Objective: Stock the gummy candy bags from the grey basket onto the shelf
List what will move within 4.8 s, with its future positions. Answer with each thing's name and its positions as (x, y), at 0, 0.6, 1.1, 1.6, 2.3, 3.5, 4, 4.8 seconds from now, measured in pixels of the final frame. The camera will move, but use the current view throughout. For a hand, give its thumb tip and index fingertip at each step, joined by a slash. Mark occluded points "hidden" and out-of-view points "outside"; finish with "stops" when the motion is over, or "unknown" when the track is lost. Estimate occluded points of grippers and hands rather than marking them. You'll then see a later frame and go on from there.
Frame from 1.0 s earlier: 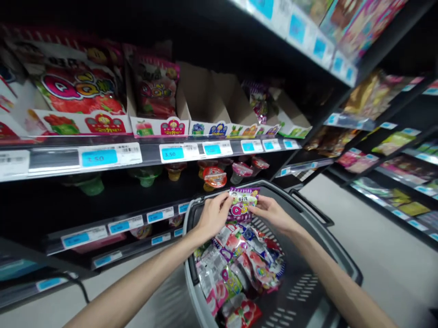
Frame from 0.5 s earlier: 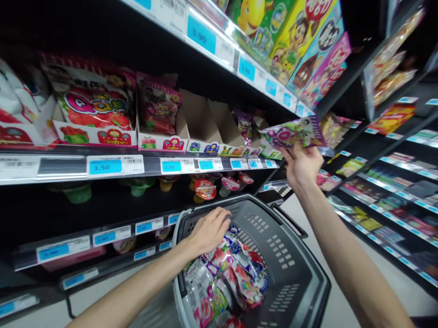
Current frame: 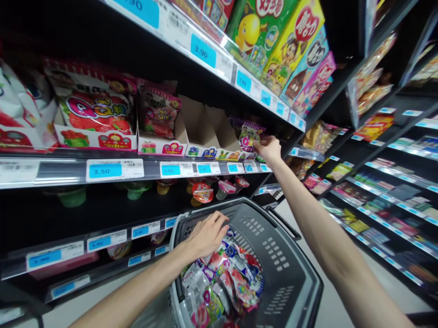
purple grape gummy bag: (266, 136) (246, 132) (249, 131) (249, 131) hidden hidden hidden hidden
red strawberry gummy bag: hidden hidden hidden hidden hidden (233, 236) (226, 224) (232, 222)
left hand: (228, 226)/(230, 222) (228, 229)/(230, 224) (229, 231)/(229, 227) (228, 232)/(227, 231) (222, 236)/(220, 239) (220, 252)/(234, 228) (228, 242)/(230, 222) (217, 241)/(224, 224)

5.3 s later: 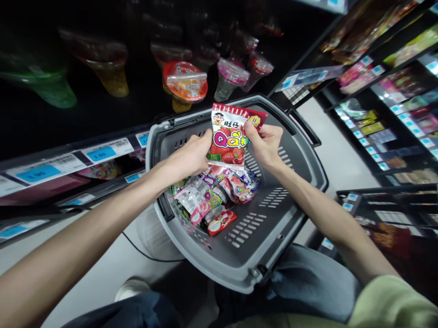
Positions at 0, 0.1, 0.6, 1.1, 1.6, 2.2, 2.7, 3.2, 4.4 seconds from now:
red strawberry gummy bag: (231, 136) (230, 136) (231, 139) (230, 140) (230, 139) (229, 139) (229, 139) (229, 138) (285, 144)
left hand: (207, 164)/(218, 141) (206, 163)/(216, 143) (204, 165)/(213, 147) (203, 165)/(211, 146) (203, 164)/(211, 144) (204, 164)/(210, 143) (204, 163)/(209, 145) (206, 163)/(208, 145) (223, 177)/(248, 172)
right hand: (247, 123)/(246, 141) (248, 122)/(250, 143) (252, 120)/(260, 144) (252, 120)/(260, 145) (251, 120)/(257, 145) (250, 121)/(251, 146) (250, 120)/(253, 145) (249, 120)/(252, 145) (260, 114)/(268, 130)

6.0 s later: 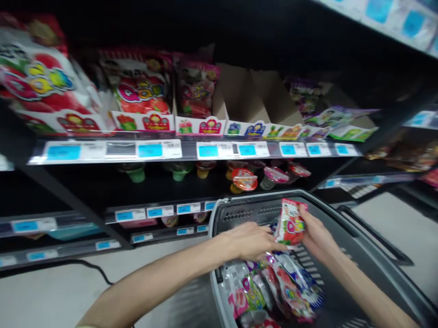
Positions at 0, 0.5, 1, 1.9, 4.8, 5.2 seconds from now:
red strawberry gummy bag: (292, 223) (282, 193) (249, 94) hidden hidden hidden
left hand: (272, 252)/(290, 251) (282, 239)/(286, 231) (153, 114)/(153, 115) (153, 121)/(151, 121) (252, 242)/(251, 238) (251, 243)/(249, 239)

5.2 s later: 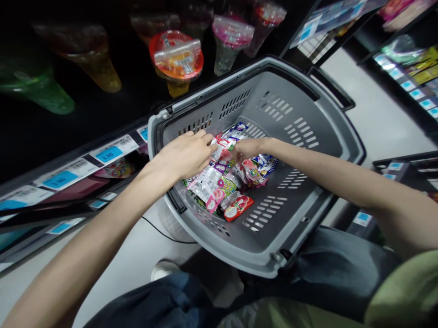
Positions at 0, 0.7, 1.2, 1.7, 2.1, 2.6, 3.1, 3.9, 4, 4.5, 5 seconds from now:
pink peach gummy bag: (227, 148) (216, 137) (222, 106) (222, 140) (229, 137) (226, 142) (222, 136) (224, 132) stops
left hand: (210, 158)/(208, 154) (217, 133)/(208, 101) (204, 114)/(202, 100) (224, 123)/(219, 116) (223, 117)/(213, 126) (217, 119)/(210, 123) (214, 112)/(206, 114) stops
right hand: (241, 164)/(238, 165) (226, 117)/(223, 117) (245, 107)/(238, 101) (223, 134)/(224, 136) (230, 117)/(227, 124) (230, 123)/(226, 131) (229, 135)/(229, 131) (230, 113)/(237, 127) (230, 113)/(237, 127) (230, 112)/(234, 126) (231, 113)/(233, 125)

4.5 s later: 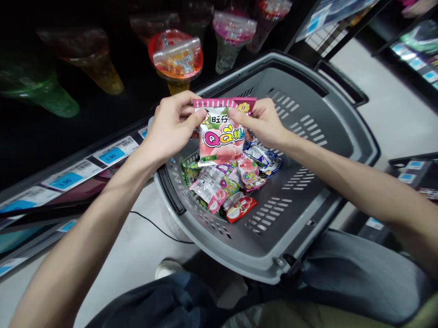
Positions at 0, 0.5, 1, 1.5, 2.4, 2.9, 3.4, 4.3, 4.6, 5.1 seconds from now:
pink peach gummy bag: (222, 133) (223, 132) (222, 133) (223, 133) (225, 124) (292, 121) (287, 128) (283, 129) (283, 127) (270, 132)
right hand: (231, 112)/(236, 126) (232, 112)/(234, 124) (232, 112)/(234, 124) (231, 114)/(236, 125) (234, 99)/(232, 116) (254, 99)/(270, 112) (275, 108)/(269, 121) (267, 111)/(263, 122) (265, 111)/(263, 121) (236, 120)/(242, 131)

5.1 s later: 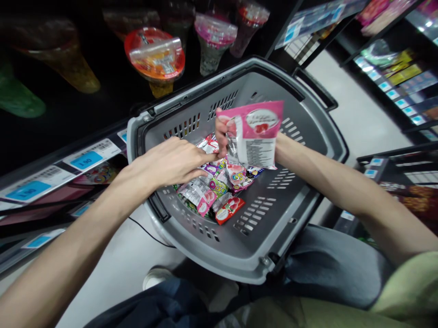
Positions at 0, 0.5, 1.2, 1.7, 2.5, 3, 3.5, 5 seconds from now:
pink peach gummy bag: (252, 135) (214, 136) (212, 121) (204, 125) (217, 113) hidden hidden hidden
left hand: (206, 173)/(210, 165) (200, 137)/(195, 120) (208, 154)/(185, 154) (204, 152)/(182, 155) (201, 166)/(194, 140) (200, 166)/(196, 143) (200, 167)/(195, 143) (194, 179)/(193, 159)
right hand: (220, 122)/(226, 134) (218, 103)/(223, 119) (224, 99)/(209, 104) (213, 124)/(206, 117) (215, 119)/(227, 103) unknown

